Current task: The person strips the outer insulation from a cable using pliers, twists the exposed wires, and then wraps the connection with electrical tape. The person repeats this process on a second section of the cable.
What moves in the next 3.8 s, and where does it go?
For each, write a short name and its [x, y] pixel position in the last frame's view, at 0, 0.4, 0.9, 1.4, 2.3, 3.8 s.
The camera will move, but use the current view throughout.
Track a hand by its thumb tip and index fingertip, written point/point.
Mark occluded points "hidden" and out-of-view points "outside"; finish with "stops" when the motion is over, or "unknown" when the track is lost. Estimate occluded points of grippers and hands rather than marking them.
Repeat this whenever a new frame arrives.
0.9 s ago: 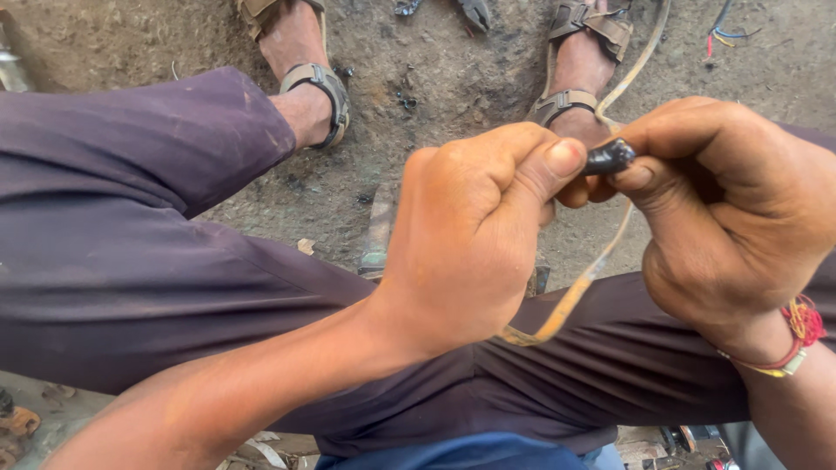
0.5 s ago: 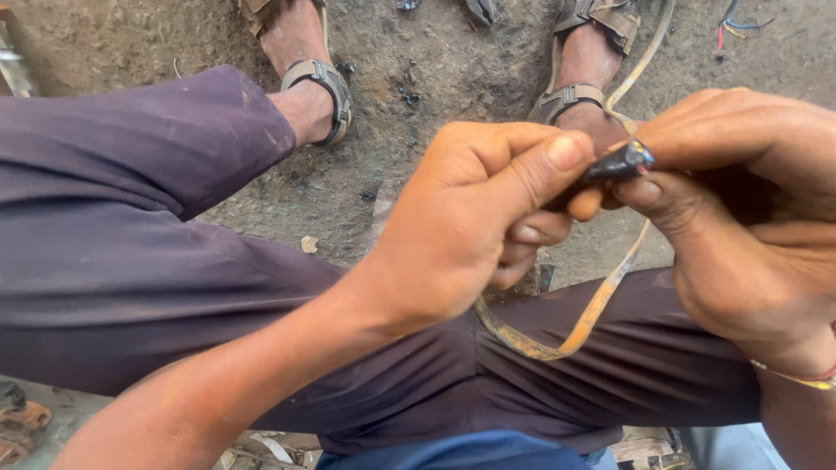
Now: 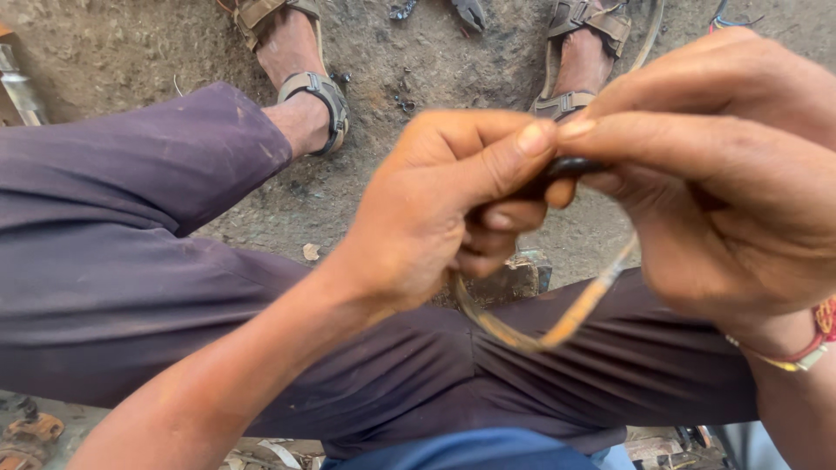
flat yellowish cable with black end: [570, 168] [646, 72] [618, 88] [592, 161] [569, 277] [607, 188]
left hand: [539, 127]/[558, 196] [604, 106]/[595, 90] [605, 98]/[613, 109] [556, 142]/[567, 196] [548, 243]/[539, 294] [599, 235]/[544, 219]
right hand: [578, 160]/[582, 127] [621, 132]/[624, 92] [645, 80]/[613, 61] [576, 166]/[587, 149] [567, 289]/[594, 250] [619, 172]/[607, 152]

